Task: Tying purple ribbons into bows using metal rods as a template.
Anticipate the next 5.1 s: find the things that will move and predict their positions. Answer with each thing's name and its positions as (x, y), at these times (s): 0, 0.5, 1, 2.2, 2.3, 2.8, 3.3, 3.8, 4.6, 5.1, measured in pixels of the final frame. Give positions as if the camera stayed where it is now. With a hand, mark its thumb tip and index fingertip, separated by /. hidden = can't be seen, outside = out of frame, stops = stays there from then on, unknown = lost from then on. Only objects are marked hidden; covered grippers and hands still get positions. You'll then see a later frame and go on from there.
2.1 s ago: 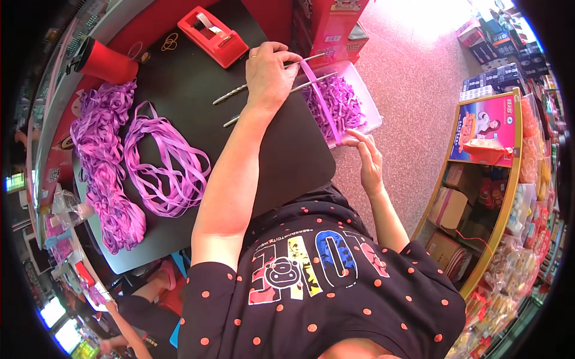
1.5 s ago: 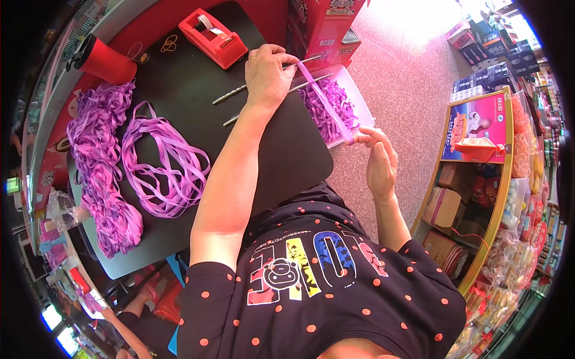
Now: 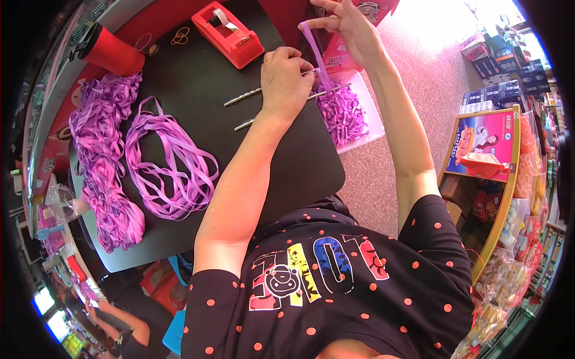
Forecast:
purple ribbon: (319, 58) (322, 81) (322, 84) (324, 78) (325, 78) (326, 78) (323, 76) (326, 80) stops
piece of clear tape: hidden hidden hidden hidden hidden (236, 22) (248, 31) (279, 47) (341, 87) hidden
left hand: (310, 74)/(307, 69) (310, 75)/(307, 71) (309, 69)/(307, 55) (314, 89)/(331, 86) (316, 90)/(334, 85) (325, 89)/(343, 82) (324, 87)/(342, 81) (328, 89)/(346, 81) (355, 106)/(331, 85) (356, 108)/(330, 85)
right hand: outside (338, 61)/(320, 59) (343, 97)/(334, 96) (279, 15)/(278, 9) (269, 14)/(269, 11) (238, 21)/(248, 25) (255, 32)/(262, 38) (281, 41)/(293, 44) (351, 93)/(354, 95) (371, 97)/(370, 96)

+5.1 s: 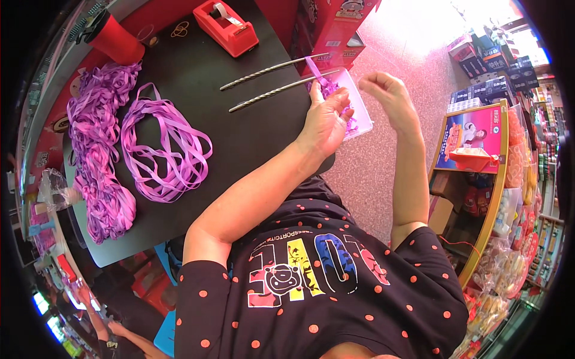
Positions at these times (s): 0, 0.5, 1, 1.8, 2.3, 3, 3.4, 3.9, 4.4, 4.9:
left hand: (345, 92)/(321, 75) (350, 97)/(320, 81) (349, 100)/(323, 78) (343, 104)/(319, 86) (343, 104)/(321, 84) (330, 88)/(334, 80) (322, 85)/(330, 77) (316, 84)/(331, 73) stops
right hand: (360, 84)/(358, 83) (316, 64)/(321, 67) (319, 68)/(320, 65) (315, 74)/(302, 69) (317, 71)/(311, 72) (327, 55)/(319, 70) (327, 51)/(322, 68) (325, 55)/(323, 68) (325, 63)/(323, 68) (313, 75)/(306, 77)

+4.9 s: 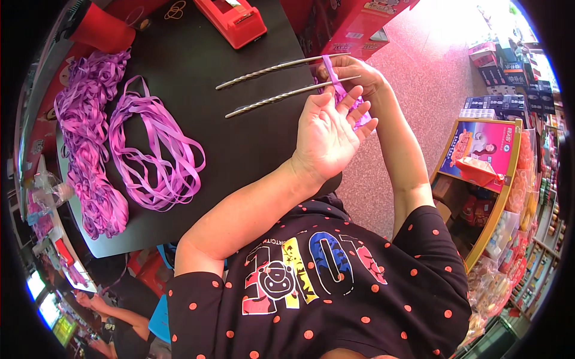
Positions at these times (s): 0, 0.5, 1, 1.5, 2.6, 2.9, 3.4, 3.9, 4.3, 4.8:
purple ribbon: hidden hidden hidden hidden hidden hidden (139, 98) (136, 108) (161, 210) (224, 320)
left hand: (328, 92)/(345, 79) (330, 91)/(344, 82) (335, 88)/(349, 84) (344, 90)/(359, 91) (116, 108)/(112, 101) (121, 104)/(119, 97) (137, 106)/(134, 97) (116, 109)/(115, 106) (163, 244)/(166, 237) (208, 356)/(216, 357)
right hand: (329, 73)/(319, 74) (340, 59)/(340, 63) (341, 73)/(334, 69) (353, 46)/(349, 32) (368, 126)/(365, 123) (362, 167)/(361, 165) (359, 161)/(358, 158) (357, 162)/(355, 159) (357, 164)/(355, 160) (385, 138)/(380, 132)

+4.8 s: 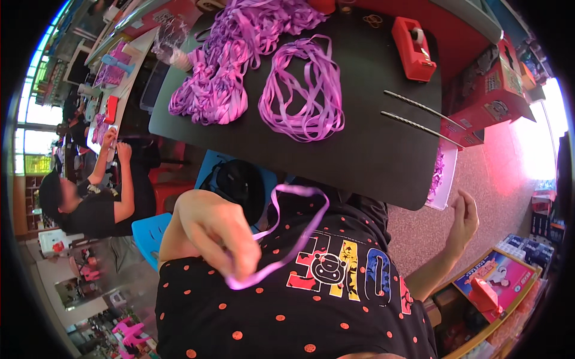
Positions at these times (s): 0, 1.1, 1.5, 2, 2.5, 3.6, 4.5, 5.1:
purple ribbon: (296, 242) (471, 140) (448, 129) (443, 128) (441, 129) (427, 140) (429, 133) (421, 143)
left hand: (235, 273)/(243, 279) (481, 141)/(477, 140) (458, 108)/(455, 104) (448, 121)/(450, 118) (445, 120)/(445, 117) stops
right hand: (455, 200)/(452, 195) (475, 160)/(470, 158) (453, 133)/(447, 131) (446, 131)/(442, 129) (440, 127)/(439, 119) (410, 155)/(408, 155) (421, 145)/(417, 143) (406, 160)/(407, 160)

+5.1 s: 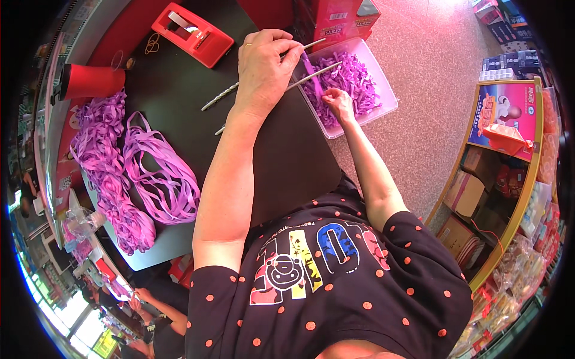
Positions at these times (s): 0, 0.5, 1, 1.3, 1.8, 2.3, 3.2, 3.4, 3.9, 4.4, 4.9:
purple ribbon: (314, 79) (313, 81) (311, 84) (310, 89) (328, 106) (345, 122) (378, 123) (373, 88) (278, 11) (290, 30) (317, 77)
left hand: (300, 49)/(296, 45) (300, 49)/(295, 44) (300, 48)/(296, 43) (299, 49)/(295, 44) (295, 46)/(290, 42) (296, 41)/(293, 38) (296, 42)/(291, 38) (298, 42)/(294, 39) (301, 53)/(299, 48) (293, 56)/(295, 44) (291, 58)/(294, 47)
right hand: (323, 97)/(324, 94) (325, 99)/(324, 99) (317, 108)/(319, 108) (321, 123)/(324, 118) (353, 170)/(356, 168) (375, 196)/(379, 195) (466, 222)/(465, 191) (512, 181)/(513, 119) outside outside (350, 101)/(337, 94)

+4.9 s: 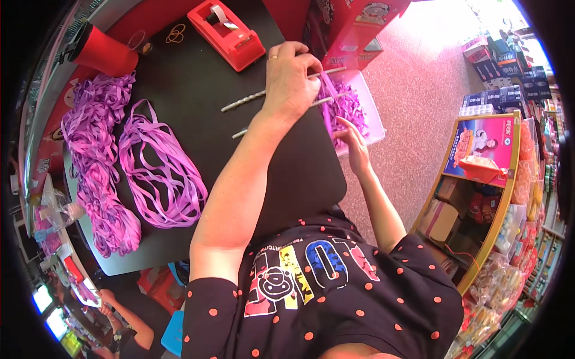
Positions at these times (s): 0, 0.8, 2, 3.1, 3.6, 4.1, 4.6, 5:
purple ribbon: (327, 101) (350, 117) (328, 58) (331, 83) (331, 83) (331, 85) (331, 82) (333, 81)
left hand: (312, 78)/(318, 69) (313, 75)/(319, 68) (314, 77)/(316, 69) (312, 73)/(312, 66) (354, 107)/(363, 112) (323, 92)/(350, 85) (321, 93)/(343, 85) (329, 90)/(351, 84)
right hand: (350, 127)/(337, 119) (384, 174)/(381, 151) (366, 7)/(332, 3) (360, 88)/(347, 86) (353, 76)/(345, 73) (362, 78)/(352, 78) (286, 14)/(281, 10) (245, 12)/(254, 21)

